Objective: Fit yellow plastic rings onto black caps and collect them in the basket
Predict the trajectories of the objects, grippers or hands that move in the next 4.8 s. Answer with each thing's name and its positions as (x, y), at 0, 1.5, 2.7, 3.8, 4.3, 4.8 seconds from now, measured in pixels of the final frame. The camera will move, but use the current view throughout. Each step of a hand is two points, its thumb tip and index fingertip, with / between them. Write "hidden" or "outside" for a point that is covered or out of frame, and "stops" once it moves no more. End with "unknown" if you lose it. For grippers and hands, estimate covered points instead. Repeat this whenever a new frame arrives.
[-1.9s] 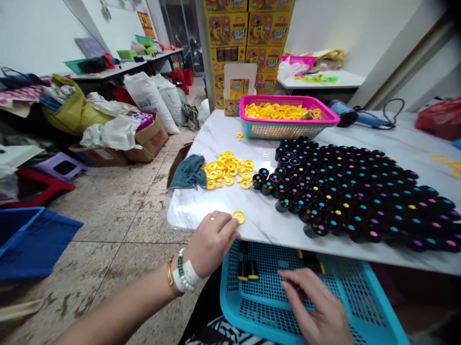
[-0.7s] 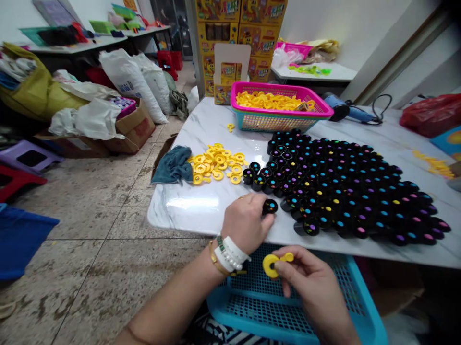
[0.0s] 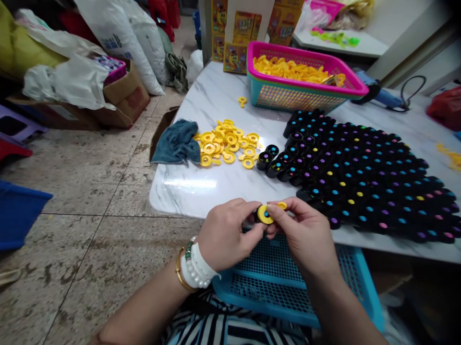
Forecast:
yellow plastic ring: (266, 214) (278, 216) (271, 216) (271, 269) (236, 269) (236, 269)
black cap with blue dot: (257, 215) (271, 217) (270, 221) (264, 270) (243, 270) (243, 270)
yellow plastic ring: hidden hidden hidden hidden (220, 170) (298, 244)
left hand: (266, 222)/(266, 214) (272, 223)/(274, 211) (275, 209)/(273, 222) (277, 294)/(268, 273) (218, 175)/(216, 170) (292, 241)/(290, 244)
right hand: (268, 204)/(271, 209) (280, 205)/(285, 216) (293, 212)/(279, 211) (273, 269)/(269, 271) (270, 270)/(266, 277) (302, 255)/(300, 234)

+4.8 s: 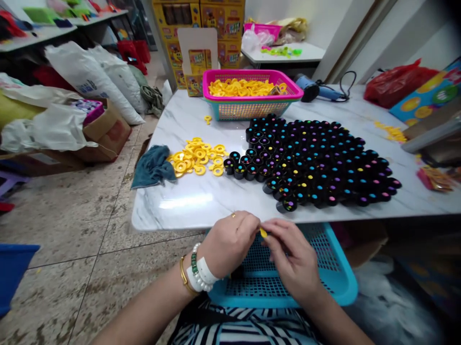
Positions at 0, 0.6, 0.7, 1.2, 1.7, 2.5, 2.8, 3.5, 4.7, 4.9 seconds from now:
yellow plastic ring: (263, 232) (287, 232) (281, 234) (243, 213) (245, 206) (244, 203) (243, 205) (243, 273) stops
black cap with purple dot: (287, 205) (281, 205) (276, 208) (234, 207) (235, 210) (240, 208) (238, 210) (249, 268) stops
yellow plastic ring: hidden hidden hidden hidden hidden hidden hidden hidden (222, 230) (217, 219)
black cap with purple dot: hidden hidden hidden (229, 168) (229, 168) (229, 168) (229, 168) (229, 168) (210, 211) (214, 215)
left hand: (256, 230)/(257, 234) (287, 215)/(281, 199) (281, 215)/(278, 201) (235, 214)/(232, 203) (236, 216)/(233, 208) (239, 213)/(234, 200) (236, 212)/(236, 202) (229, 179)/(222, 164) (211, 217)/(210, 204) (220, 219)/(219, 207)
right hand: (270, 241)/(265, 223) (300, 225)/(297, 227) (292, 226)/(290, 230) (244, 203)/(244, 204) (230, 199)/(237, 203) (246, 200)/(237, 202) (226, 201)/(231, 200) (251, 256)/(250, 249) (229, 227)/(210, 221) (223, 219)/(212, 209)

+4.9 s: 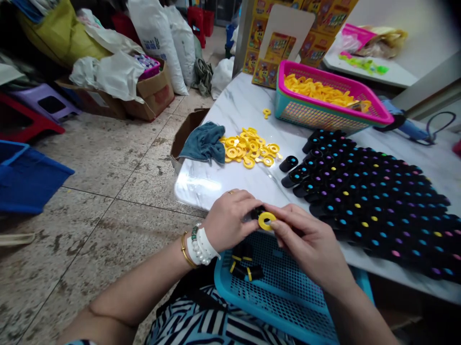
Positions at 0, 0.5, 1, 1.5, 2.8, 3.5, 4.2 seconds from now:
yellow plastic ring: (267, 220) (272, 218) (266, 214) (264, 213) (264, 212) (279, 272) (264, 256)
black cap with purple dot: (257, 213) (260, 214) (258, 215) (260, 218) (258, 216) (265, 236) (271, 256)
left hand: (264, 220)/(266, 207) (267, 221)/(265, 209) (264, 223)/(267, 213) (278, 228)/(269, 200) (267, 224)/(261, 208) (253, 232)/(260, 206) (273, 214)/(275, 189)
right hand: (275, 223)/(263, 207) (274, 211)/(270, 206) (267, 206)/(269, 210) (271, 206)/(275, 213) (269, 209)/(264, 207) (283, 274)/(280, 274) (293, 231)/(290, 212)

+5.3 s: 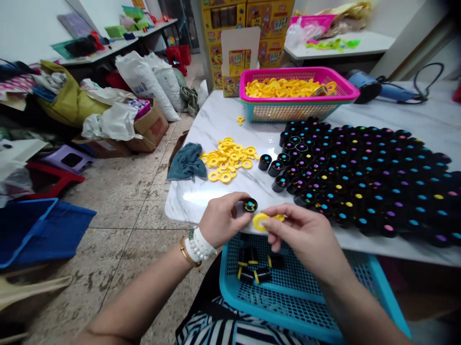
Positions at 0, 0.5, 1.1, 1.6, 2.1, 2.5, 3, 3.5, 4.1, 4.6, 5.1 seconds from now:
yellow plastic ring: (261, 222) (262, 206) (260, 208) (257, 206) (257, 207) (259, 213) (270, 219) (269, 250) (275, 278) stops
black cap with blue dot: (249, 205) (253, 208) (252, 209) (252, 210) (253, 212) (254, 216) (265, 225) (274, 251) (270, 269) stops
black cap with blue dot: (265, 162) (265, 162) (265, 162) (265, 162) (265, 162) (265, 162) (265, 162) (265, 162) (235, 181) (223, 206) (239, 216)
yellow plastic ring: hidden hidden hidden hidden hidden hidden hidden hidden hidden (245, 210) (240, 222)
left hand: (248, 216)/(250, 202) (252, 216)/(252, 204) (252, 214)/(253, 207) (254, 214)/(253, 208) (256, 217)/(253, 198) (255, 218)/(258, 206) (257, 217)/(254, 212) (243, 223)/(252, 214) (236, 188)/(237, 179) (226, 214)/(223, 202) (246, 223)/(245, 211)
right hand: (263, 221)/(262, 216) (252, 200)/(257, 203) (253, 201)/(258, 205) (251, 201)/(256, 206) (257, 202)/(253, 199) (253, 205)/(255, 201) (252, 206)/(253, 204) (257, 255)/(256, 241) (248, 207)/(243, 197) (239, 238)/(239, 208) (246, 217)/(248, 217)

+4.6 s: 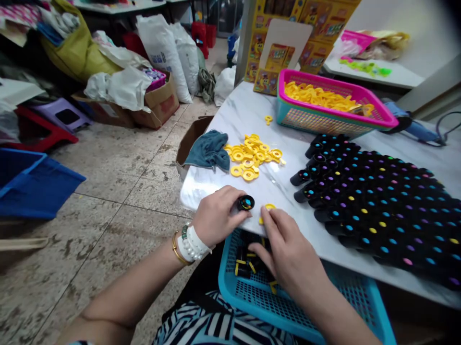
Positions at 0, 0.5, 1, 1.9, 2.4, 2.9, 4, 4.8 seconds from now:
black cap with blue dot: (246, 203) (261, 217) (260, 220) (260, 220) (265, 221) (265, 220) (270, 253) hidden
yellow plastic ring: (267, 212) (266, 224) (269, 219) (269, 217) (270, 219) (270, 218) (275, 253) hidden
left hand: (248, 212)/(247, 200) (269, 226)/(269, 213) (269, 226)/(267, 215) (267, 228)/(268, 217) (268, 217)/(273, 208) (273, 230)/(271, 211) (275, 264)/(266, 242) (308, 219)/(304, 215)
right hand: (256, 239)/(262, 209) (274, 220)/(275, 221) (275, 210)/(279, 218) (271, 208)/(278, 215) (274, 210)/(276, 217) (278, 209)/(287, 220) (265, 265)/(267, 246) (310, 238)/(303, 243)

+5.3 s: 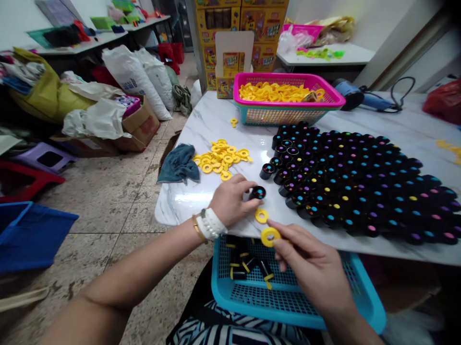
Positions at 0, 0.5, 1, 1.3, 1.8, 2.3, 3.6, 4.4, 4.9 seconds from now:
yellow plastic ring: (270, 237) (241, 203) (241, 201) (242, 199) (243, 202) (244, 205) (244, 209) hidden hidden
black cap with blue dot: (257, 193) (236, 204) (234, 203) (233, 206) (237, 207) (241, 209) (240, 212) hidden hidden
yellow plastic ring: (261, 216) (261, 216) (261, 216) (261, 216) (261, 216) hidden hidden (270, 218) (274, 242)
black cap with blue dot: (267, 171) (267, 171) (267, 171) (267, 171) (267, 171) (267, 171) (267, 171) (267, 171) (255, 189)
left hand: (262, 200)/(260, 190) (242, 209)/(242, 200) (243, 205)/(241, 204) (243, 202)/(245, 207) (245, 199)/(242, 210) (252, 214)/(244, 199) (239, 217)/(237, 213) (262, 219)/(271, 208) (258, 198)/(257, 188)
right hand: (275, 241)/(266, 223) (240, 200)/(242, 196) (241, 196)/(247, 201) (244, 200)/(250, 205) (242, 201)/(252, 205) (252, 200)/(252, 194) (238, 218)/(242, 210) (276, 225)/(275, 212) (277, 250)/(277, 252)

